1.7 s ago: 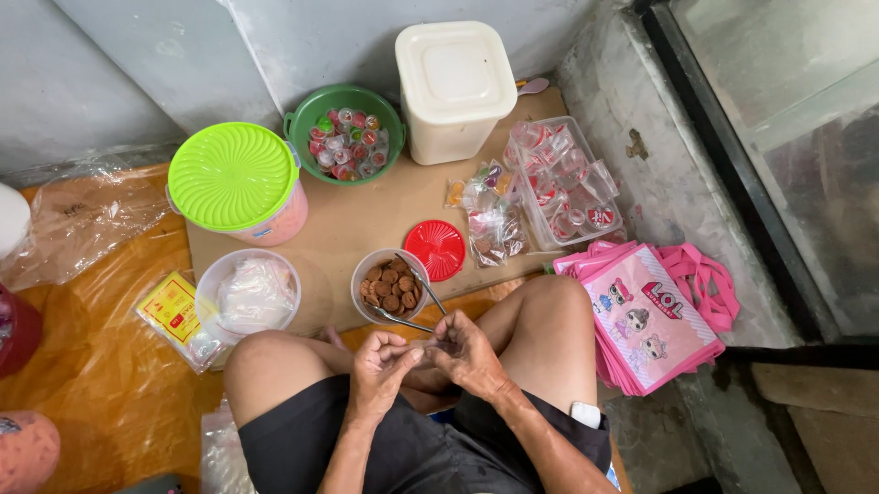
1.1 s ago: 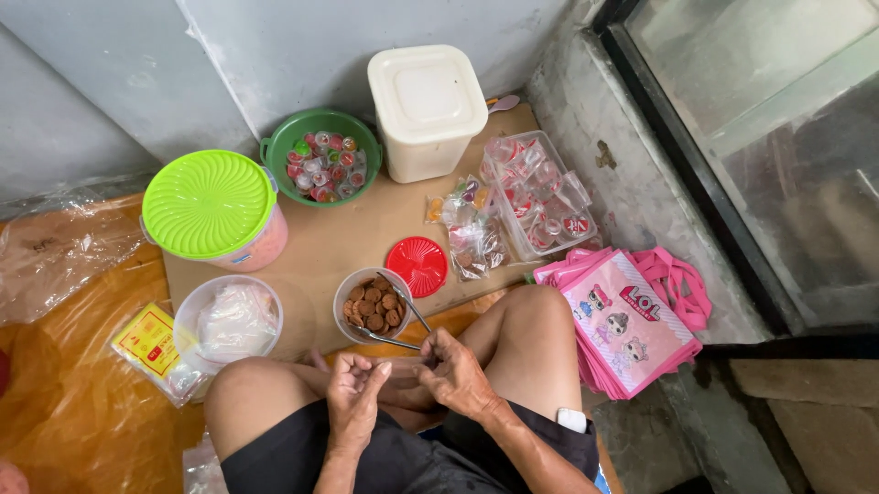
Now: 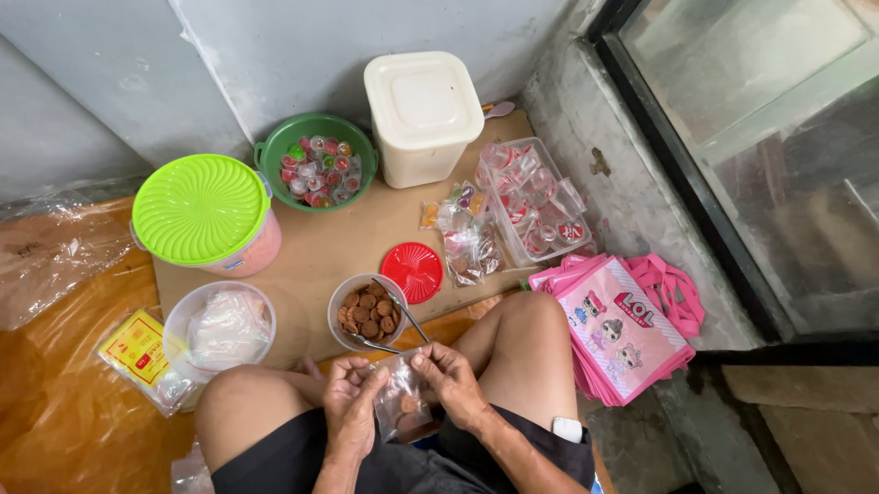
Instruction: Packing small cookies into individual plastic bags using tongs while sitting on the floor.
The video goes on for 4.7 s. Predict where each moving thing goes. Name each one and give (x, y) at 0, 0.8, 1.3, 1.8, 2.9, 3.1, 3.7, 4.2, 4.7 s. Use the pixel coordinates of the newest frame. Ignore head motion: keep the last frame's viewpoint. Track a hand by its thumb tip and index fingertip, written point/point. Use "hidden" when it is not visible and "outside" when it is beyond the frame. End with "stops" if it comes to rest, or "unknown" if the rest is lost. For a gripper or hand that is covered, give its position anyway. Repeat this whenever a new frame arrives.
clear plastic cookie bag: (404, 401) (472, 250) (471, 260) stops
clear plastic cookie bag: hidden hidden hidden hidden (357, 372) (378, 381) (365, 383) (352, 379) (326, 382)
left hand: (382, 377)/(366, 364) (272, 377)/(254, 376) (236, 348)/(241, 346) (250, 340)/(234, 330) (360, 404)/(369, 372) (375, 417)/(385, 382) (382, 393)/(358, 362) (363, 382)/(353, 364) (337, 373)/(336, 367)
right hand: (416, 361)/(415, 369) (472, 266)/(493, 242) (464, 336)/(472, 313) (458, 326)/(464, 312) (386, 390)/(393, 359) (392, 389)/(388, 374) (394, 385)/(403, 371) (395, 383)/(394, 372) (403, 357)/(405, 318)

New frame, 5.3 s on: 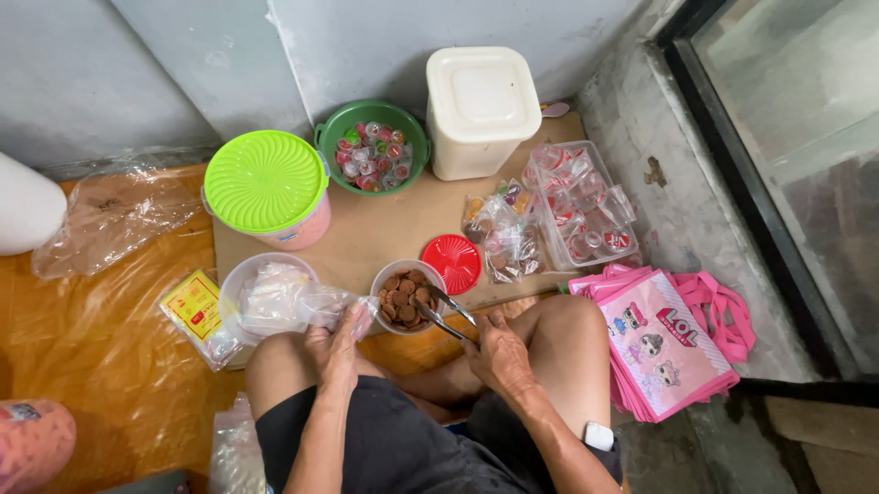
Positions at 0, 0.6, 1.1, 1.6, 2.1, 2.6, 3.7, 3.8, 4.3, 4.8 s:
metal tongs: (449, 314) (426, 309) (422, 308) (430, 307) (428, 305) (402, 326) (423, 310) (431, 313) (414, 333) (418, 330)
right hand: (462, 344)/(473, 322) (448, 321)/(448, 315) (449, 329)/(453, 320) (453, 325)/(462, 316) (455, 318)/(469, 313) (428, 344)/(437, 330) (461, 305)/(466, 311) (455, 329)/(456, 322) (427, 343)/(431, 333) (437, 343)/(443, 332)

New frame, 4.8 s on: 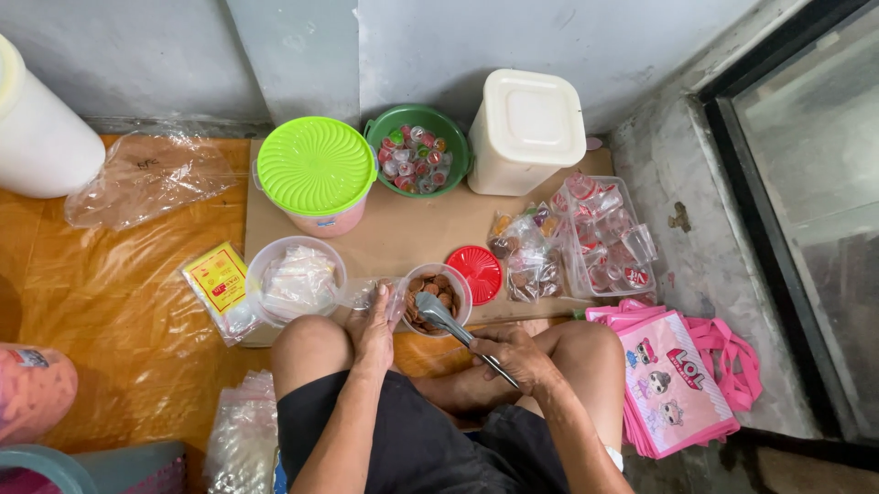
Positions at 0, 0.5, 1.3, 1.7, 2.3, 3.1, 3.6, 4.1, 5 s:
clear plastic cookie bag: (378, 298) (380, 295) (380, 295) (383, 296) (378, 293) (375, 292) (385, 293) (385, 297) (454, 331)
metal tongs: (456, 329) (441, 313) (448, 317) (465, 328) (449, 312) (454, 321) (455, 336) (467, 315) (487, 325)
left hand: (385, 286)/(381, 287) (379, 290)/(382, 289) (392, 287)/(395, 284) (394, 293)/(388, 288) (387, 288)/(389, 285) (390, 289)/(384, 286) (399, 298)/(397, 295) (393, 296)/(393, 291) (425, 338)/(421, 315)
right hand: (469, 345)/(471, 336) (464, 344)/(464, 325) (464, 336)/(466, 327) (483, 347)/(476, 345) (471, 332)/(478, 323) (475, 344)/(474, 339) (476, 352)/(467, 350) (471, 341)/(488, 313) (491, 345)/(491, 345)

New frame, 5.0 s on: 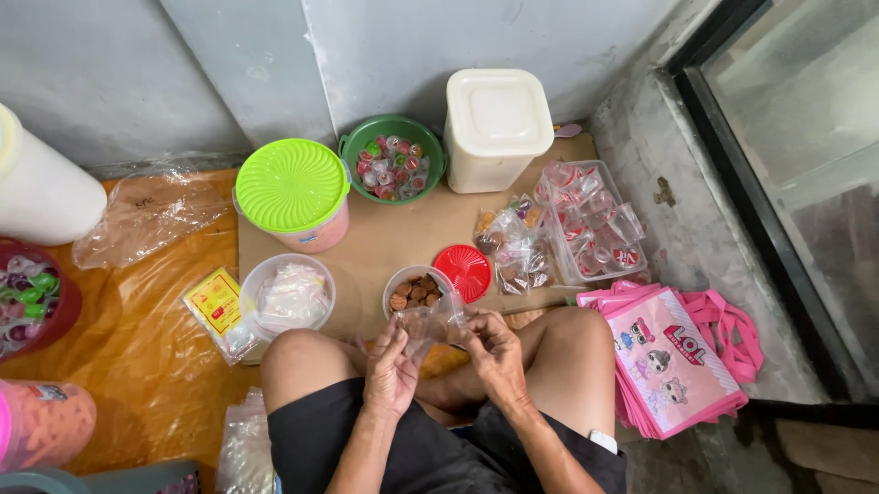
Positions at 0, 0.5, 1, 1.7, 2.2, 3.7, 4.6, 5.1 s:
clear plastic cookie bag: (427, 327) (446, 364) (441, 358) (436, 354) (435, 357) (439, 356) (432, 359) (463, 308)
left hand: (402, 337)/(397, 315) (436, 358)/(439, 357) (438, 360)/(428, 336) (439, 357)/(423, 342) (439, 357)/(420, 340) (423, 353)/(409, 345) (414, 343)/(400, 334) (401, 339)/(385, 319)
right hand: (461, 336)/(462, 335) (460, 343)/(463, 329) (456, 352)/(461, 335) (452, 355)/(460, 338) (454, 352)/(467, 340) (463, 349)/(462, 337) (441, 362)/(435, 343) (484, 313)/(481, 301)

